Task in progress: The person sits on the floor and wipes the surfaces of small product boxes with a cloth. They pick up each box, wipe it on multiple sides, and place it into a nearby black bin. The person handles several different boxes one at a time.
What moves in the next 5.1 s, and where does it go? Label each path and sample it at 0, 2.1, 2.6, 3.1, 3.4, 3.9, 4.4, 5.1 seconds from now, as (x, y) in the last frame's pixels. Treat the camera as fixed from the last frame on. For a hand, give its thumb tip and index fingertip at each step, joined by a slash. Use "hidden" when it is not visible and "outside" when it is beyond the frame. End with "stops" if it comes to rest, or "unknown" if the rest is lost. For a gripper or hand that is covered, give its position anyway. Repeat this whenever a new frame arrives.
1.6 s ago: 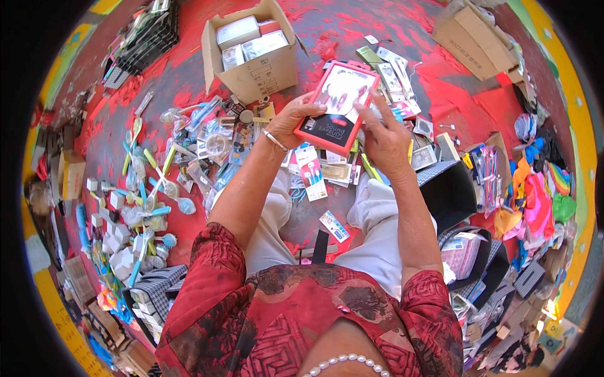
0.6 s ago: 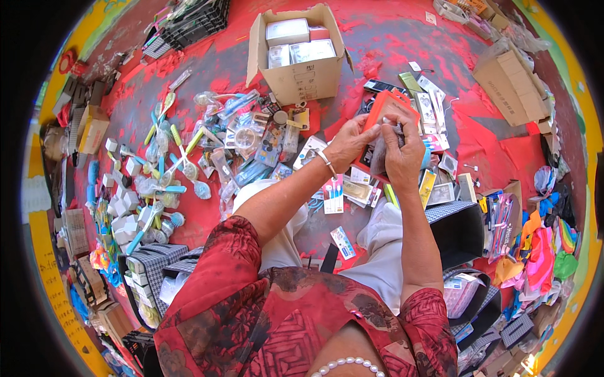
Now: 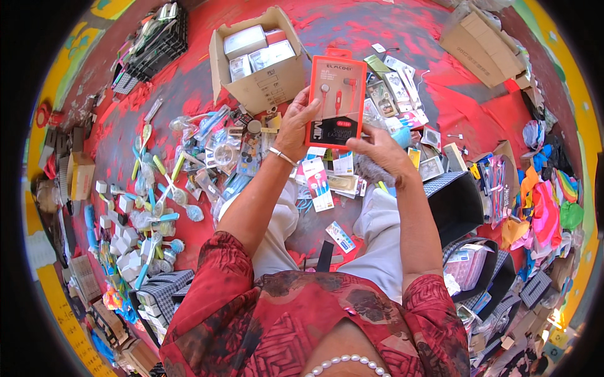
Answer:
red earphone box: (336, 103) (345, 130) (352, 149) (337, 127) (316, 107) (323, 112) (348, 161) (356, 141)
gray cloth: (374, 170) (414, 124) (398, 129) (340, 138) (385, 145) (365, 169) (383, 130) (349, 134)
left hand: (317, 98)/(323, 86) (315, 124)/(353, 119) (326, 159)/(358, 133) (311, 112)/(343, 113) (286, 93)/(327, 86) (311, 96)/(322, 98) (346, 142)/(355, 146) (359, 152)/(352, 135)
right hand: (353, 137)/(351, 129) (439, 100)/(430, 103) (413, 97)/(415, 104) (336, 123)/(342, 123) (392, 109)/(381, 119) (350, 136)/(358, 124) (387, 103)/(397, 104) (348, 122)/(351, 119)

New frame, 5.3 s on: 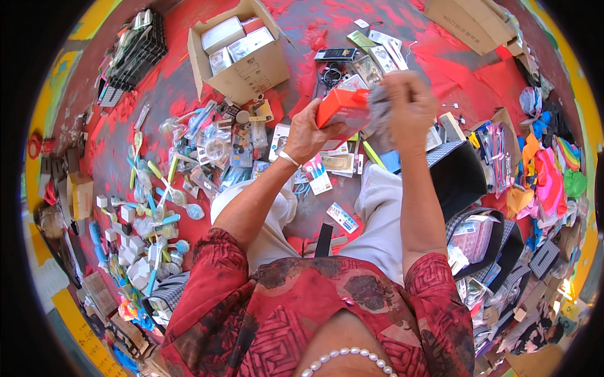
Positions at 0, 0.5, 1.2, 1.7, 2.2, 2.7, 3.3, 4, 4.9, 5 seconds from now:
red earphone box: (343, 112) (331, 119) (323, 106) (344, 146) (333, 110) (275, 75) (307, 80) (260, 41) hidden hidden
gray cloth: (379, 113) (387, 118) (394, 146) (413, 150) (420, 105) (344, 152) (344, 135) (291, 64) (344, 62) (381, 69)
left hand: (342, 127)/(332, 108) (328, 126)/(328, 112) (321, 112)/(326, 114) (318, 124)/(314, 98) (327, 129)/(325, 127) (274, 84)/(281, 87) (301, 95)/(282, 95) (285, 99)/(269, 87) (259, 93)/(248, 85) (256, 91)/(246, 85)
right hand: (395, 77)/(390, 81) (377, 75)/(374, 86) (365, 98)/(357, 107) (379, 137)/(369, 122) (420, 70)/(417, 69) (321, 112)/(327, 121) (334, 101)/(332, 110) (279, 43)/(282, 52) (321, 48)/(324, 54) (362, 47)/(363, 55)

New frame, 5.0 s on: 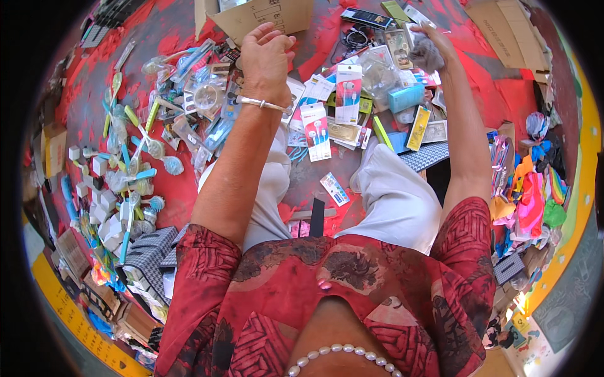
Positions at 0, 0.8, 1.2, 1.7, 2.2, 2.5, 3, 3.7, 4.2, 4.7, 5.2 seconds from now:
gray cloth: (426, 54) (412, 95) (405, 114) (428, 137) (410, 96) (488, 115) (500, 120) (449, 141) (433, 137) (450, 140) (453, 117)
white and pink earphone box: (348, 94) (344, 90) (403, 85) (436, 126) (427, 149) (442, 141) (433, 151) (462, 138) (433, 124) (434, 119) (429, 135)
left hand: (288, 40)/(271, 28) (315, 54)/(304, 41) (332, 55)/(332, 47) (385, 66)/(409, 73) (381, 84)/(408, 94) (401, 110)/(406, 109) (403, 157)/(404, 100) (385, 150)/(400, 92) (377, 144)/(393, 108) (373, 123)/(381, 64) (374, 148)/(395, 87)
right hand: (413, 25)/(411, 33) (340, 108)/(349, 106) (390, 93)/(390, 94) (441, 78)/(425, 82) (404, 82)/(418, 80) (512, 96)/(501, 97) (515, 99)/(502, 100) (461, 90)/(431, 77) (430, 85)/(413, 77) (466, 88)/(448, 81) (468, 78)/(464, 84)

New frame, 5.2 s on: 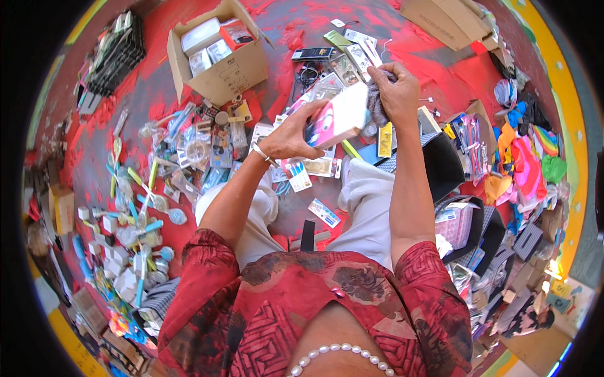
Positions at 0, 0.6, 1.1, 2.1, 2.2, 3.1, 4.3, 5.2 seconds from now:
gray cloth: (377, 104) (341, 137) (373, 91) (385, 93) (381, 95) (323, 129) (346, 142) (283, 112)
white and pink earphone box: (336, 117) (311, 106) (324, 117) (320, 116) (301, 102) (283, 93) (281, 80) (294, 47)
left hand: (319, 151)/(325, 100) (313, 98)/(304, 90) (312, 106)/(326, 111) (307, 111)/(307, 114) (283, 116)/(290, 101) (255, 82)/(287, 72) (246, 74)/(287, 66) (281, 111)/(284, 101)
right hand: (374, 66)/(378, 73) (315, 113)/(318, 103) (377, 55)/(378, 62) (390, 68)/(396, 71) (384, 72)/(387, 76) (331, 98)/(335, 97) (323, 99)/(315, 116) (295, 87)/(299, 85)

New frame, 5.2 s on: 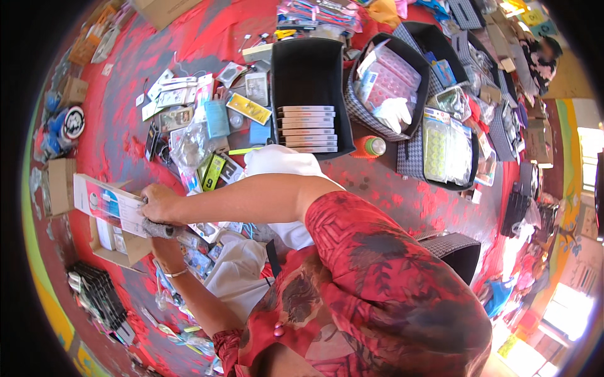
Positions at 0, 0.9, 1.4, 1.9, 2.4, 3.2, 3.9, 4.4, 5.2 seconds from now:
gray cloth: (159, 228) (355, 140) (381, 172) (403, 158) (403, 157) (368, 138) (337, 106) hidden hidden
white and pink earphone box: (111, 205) (326, 72) (377, 125) (391, 118) (383, 108) (331, 106) (309, 99) (312, 106) hidden
left hand: (162, 223)/(159, 213) (212, 285)/(213, 278) (210, 283)/(215, 278) (212, 297)/(213, 289) (188, 310)/(192, 306) (186, 282)/(189, 277) (191, 225)/(193, 224) (198, 223)/(201, 221) (143, 239)/(144, 233)
right hand: (141, 214)/(144, 205) (349, 113)/(337, 110) (380, 151)/(377, 156) (401, 142)/(401, 143) (400, 138)/(395, 137) (364, 115)/(365, 103) (334, 91)/(334, 91) (325, 102)/(317, 100) (223, 195)/(224, 183)

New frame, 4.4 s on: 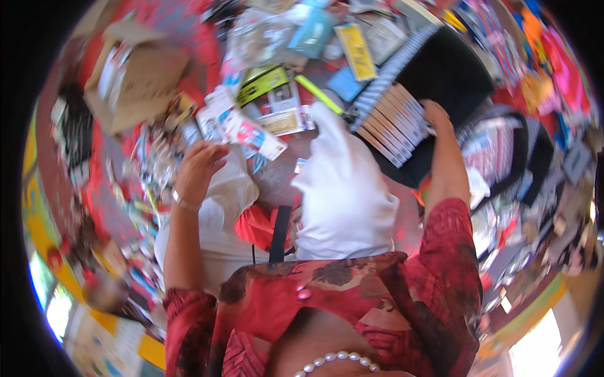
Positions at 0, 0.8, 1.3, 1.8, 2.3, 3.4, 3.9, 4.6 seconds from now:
gray cloth: hidden hidden hidden (247, 92) (156, 153) (208, 88) (212, 116) (140, 74)
white and pink earphone box: (252, 135) (252, 135) (266, 114) (176, 141) (163, 152) (148, 135) (128, 150) (168, 128)
left hand: (209, 146)/(214, 145) (130, 135)/(137, 122) (135, 142)/(138, 130) (166, 122)/(181, 95) (172, 129)/(177, 105) (146, 121)/(161, 97) (133, 146)/(174, 113) (218, 170)/(197, 108)
right hand: (426, 111)/(420, 100) (258, 117)/(268, 105) (272, 102)/(281, 95) (187, 77)/(206, 69) (129, 124)/(129, 115) (147, 62)/(176, 60) (152, 91)/(167, 96) (120, 43)/(116, 40)

